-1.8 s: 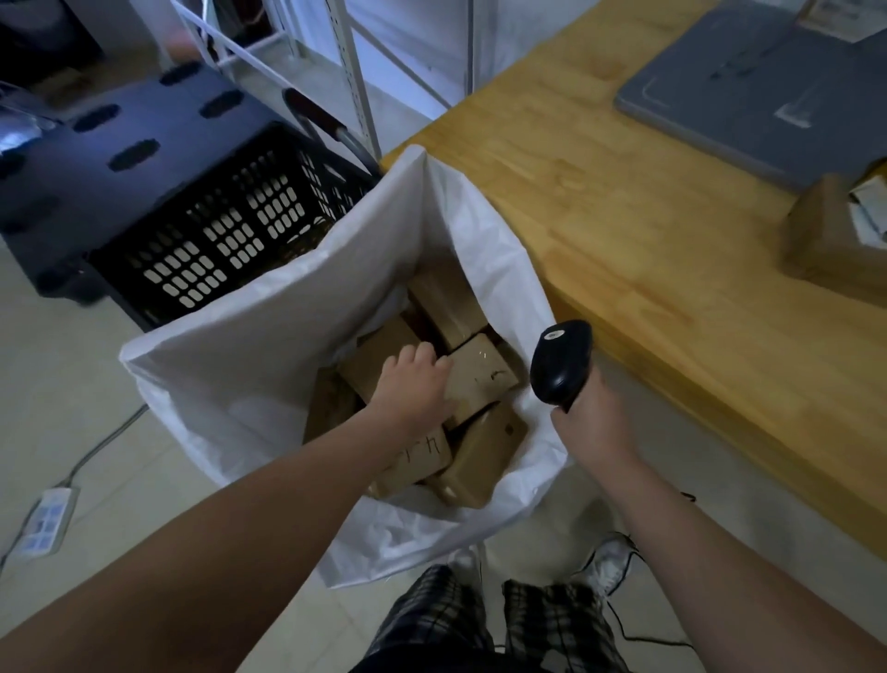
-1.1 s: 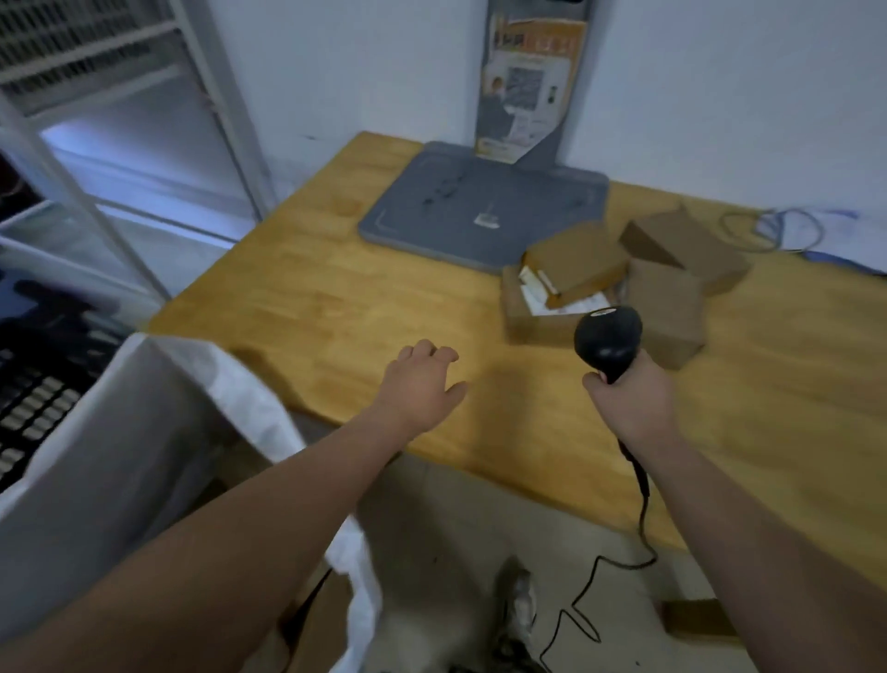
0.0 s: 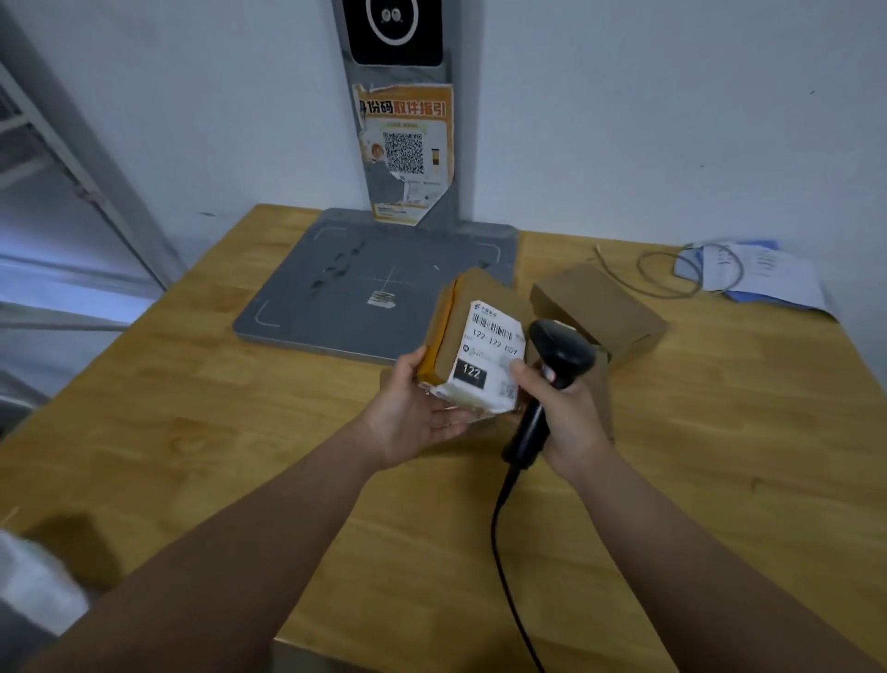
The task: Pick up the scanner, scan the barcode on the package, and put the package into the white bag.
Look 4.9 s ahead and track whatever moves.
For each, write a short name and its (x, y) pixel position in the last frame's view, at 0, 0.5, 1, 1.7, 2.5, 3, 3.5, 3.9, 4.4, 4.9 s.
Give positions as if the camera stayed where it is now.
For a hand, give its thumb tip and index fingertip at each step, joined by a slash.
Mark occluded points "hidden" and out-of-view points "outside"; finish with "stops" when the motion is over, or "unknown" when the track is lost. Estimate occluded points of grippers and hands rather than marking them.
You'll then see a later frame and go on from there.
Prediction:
black corded barcode scanner: (557, 358) (531, 354) (485, 395) (493, 394) (237, 529) outside outside outside (408, 519) (520, 421)
small box with orange tape: (474, 343) (457, 360) (416, 358) (414, 361) (204, 479) outside outside outside stops
left hand: (428, 346)/(471, 371) (437, 383)/(434, 373) (412, 379)/(392, 363) (410, 378)/(390, 363) (178, 532)/(145, 517) outside outside outside (326, 545)/(315, 503) (427, 434)/(403, 385)
right hand: (506, 372)/(508, 357) (486, 384)/(492, 368) (455, 422)/(479, 456) (464, 428)/(484, 460) (207, 593)/(219, 604) outside outside outside (396, 559)/(409, 578) (499, 454)/(510, 472)

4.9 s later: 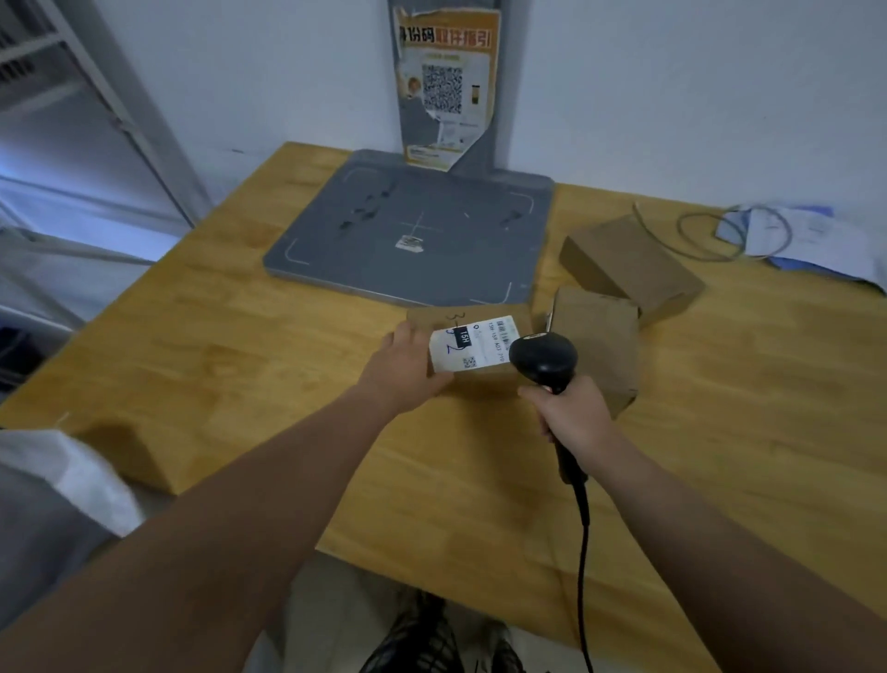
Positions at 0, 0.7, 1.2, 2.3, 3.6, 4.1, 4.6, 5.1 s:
black corded barcode scanner: (546, 362) (513, 356) (549, 309) (537, 328) (234, 485) (167, 565) (178, 552) (170, 538)
cardboard box labeled 15H: (468, 347) (467, 378) (479, 328) (456, 326) (188, 517) (65, 631) (122, 552) (103, 565)
left hand: (451, 371)/(430, 323) (452, 365)/(438, 366) (453, 335)/(427, 318) (442, 341)/(402, 309) (80, 582)/(82, 566) outside (101, 620)/(116, 546) (46, 631)/(12, 566)
right hand: (522, 393)/(532, 410) (478, 374)/(482, 369) (512, 330)/(517, 318) (514, 352)/(523, 380) (210, 544)/(221, 550) (161, 611)/(177, 561) (174, 599)/(165, 583) (161, 586)/(133, 593)

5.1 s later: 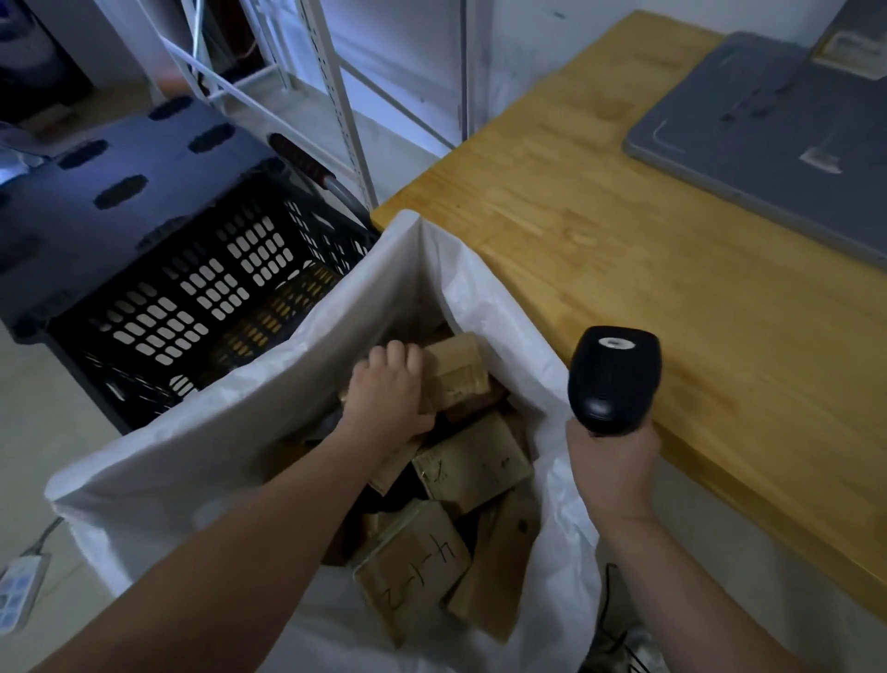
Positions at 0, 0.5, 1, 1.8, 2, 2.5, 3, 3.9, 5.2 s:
black corded barcode scanner: (614, 380) (568, 393) (558, 393) (601, 397) (739, 395) outside outside outside outside
cardboard box labeled 15H: (432, 377) (422, 374) (417, 368) (396, 405) (398, 397) stops
left hand: (432, 412)/(413, 347) (434, 416)/(397, 324) (435, 402)/(452, 344) (478, 415)/(481, 375) (562, 428)/(566, 381) outside outside outside outside
right hand: (571, 420)/(586, 416) (554, 429)/(557, 423) (549, 434)/(553, 415) (587, 437)/(604, 413) (725, 438)/(740, 419) outside outside outside outside

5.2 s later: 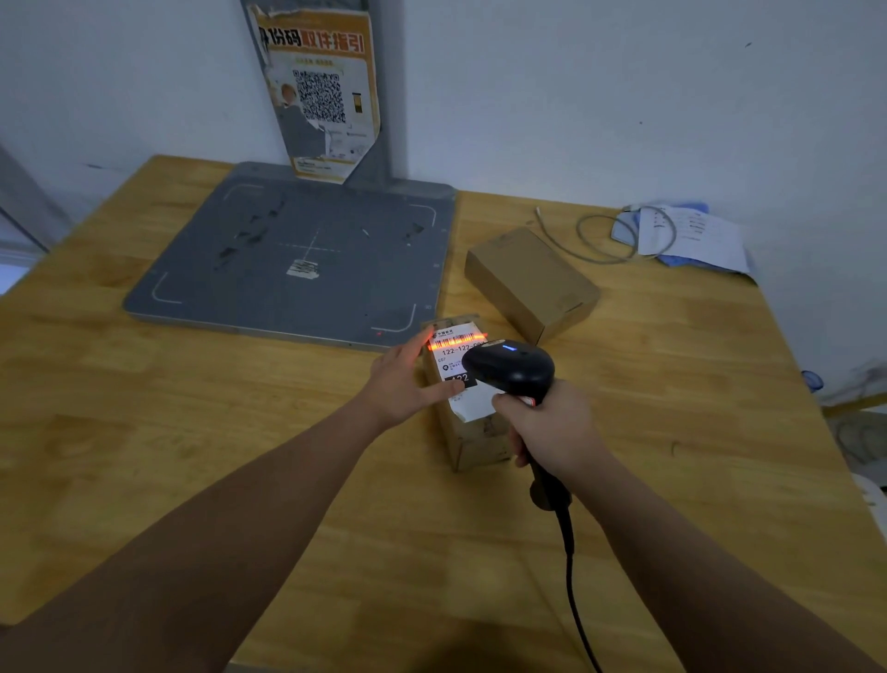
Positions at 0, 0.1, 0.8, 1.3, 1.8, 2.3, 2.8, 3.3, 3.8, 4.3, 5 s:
black corded barcode scanner: (514, 372) (510, 373) (440, 403) outside outside outside outside (299, 519) (599, 332) (593, 249) (580, 257)
cardboard box labeled 122: (467, 395) (466, 395) (372, 408) outside outside outside outside stops
flat cardboard box labeled 010: (531, 283) (531, 283) (531, 283) (531, 283) (531, 283) (531, 283) (531, 283) (531, 283) (531, 283) (534, 281) (500, 270)
left hand: (462, 384)/(429, 324) (462, 384)/(428, 325) (392, 443)/(342, 388) outside outside outside outside (125, 596)/(116, 529) (470, 371)/(447, 338) (527, 290)/(501, 311) (496, 340)/(459, 282)
right hand: (497, 403)/(504, 421) (494, 404)/(502, 421) (402, 432)/(400, 413) outside outside outside outside (304, 562)/(310, 578) (591, 364)/(604, 371) (588, 275)/(601, 276) (532, 263)/(544, 271)

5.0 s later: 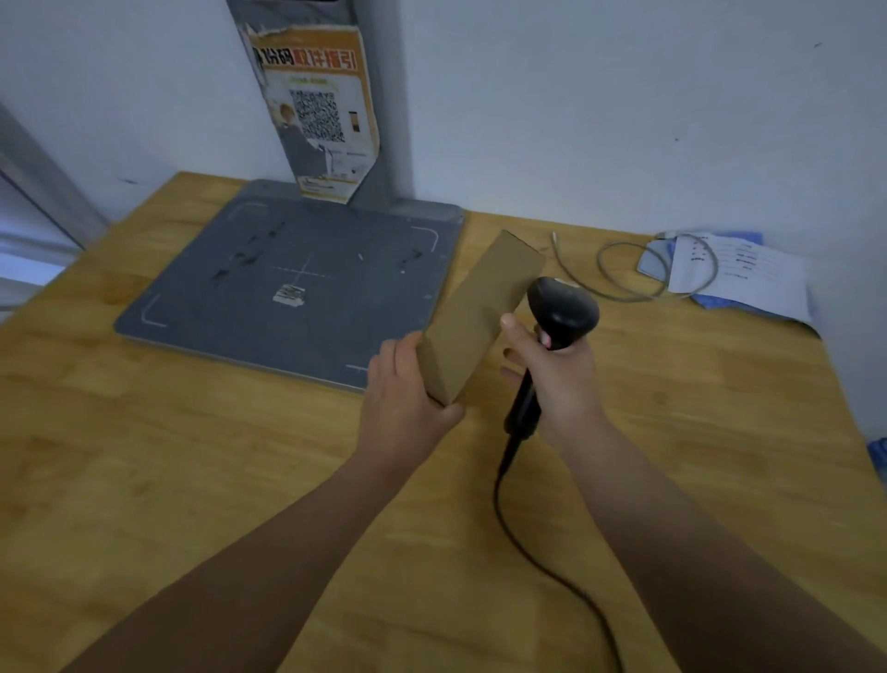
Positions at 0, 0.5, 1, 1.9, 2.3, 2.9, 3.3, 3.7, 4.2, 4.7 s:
black corded barcode scanner: (560, 315) (475, 383) (386, 428) (309, 485) (322, 491) (107, 593) outside outside outside outside
flat cardboard box labeled 010: (478, 316) (367, 416) (279, 448) (265, 448) (273, 450) (87, 573) outside outside outside outside
left hand: (459, 403)/(421, 332) (359, 469)/(358, 391) (250, 462)/(235, 428) (256, 473)/(241, 446) (264, 475)/(244, 450) (80, 590)/(79, 569) outside outside outside outside
right hand: (500, 319)/(518, 327) (396, 418)/(432, 378) (361, 455)/(367, 482) (288, 507)/(295, 571) (299, 512)/(311, 574) (78, 667)/outside outside outside outside outside

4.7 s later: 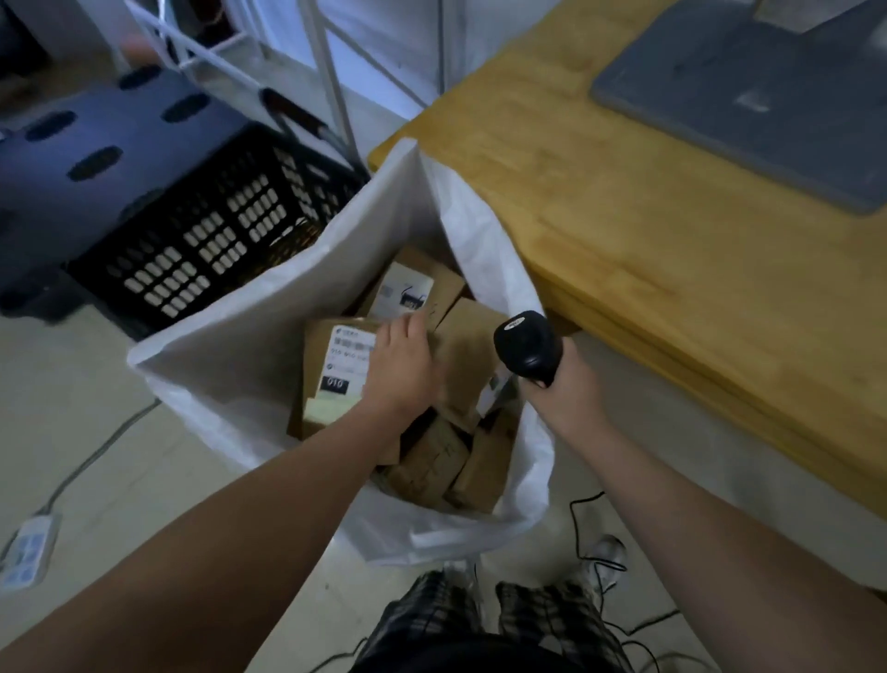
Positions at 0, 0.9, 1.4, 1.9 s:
black corded barcode scanner: (528, 348) outside outside outside
left hand: (446, 349)/(420, 302) outside outside outside
right hand: (523, 376)/(539, 351) outside outside outside

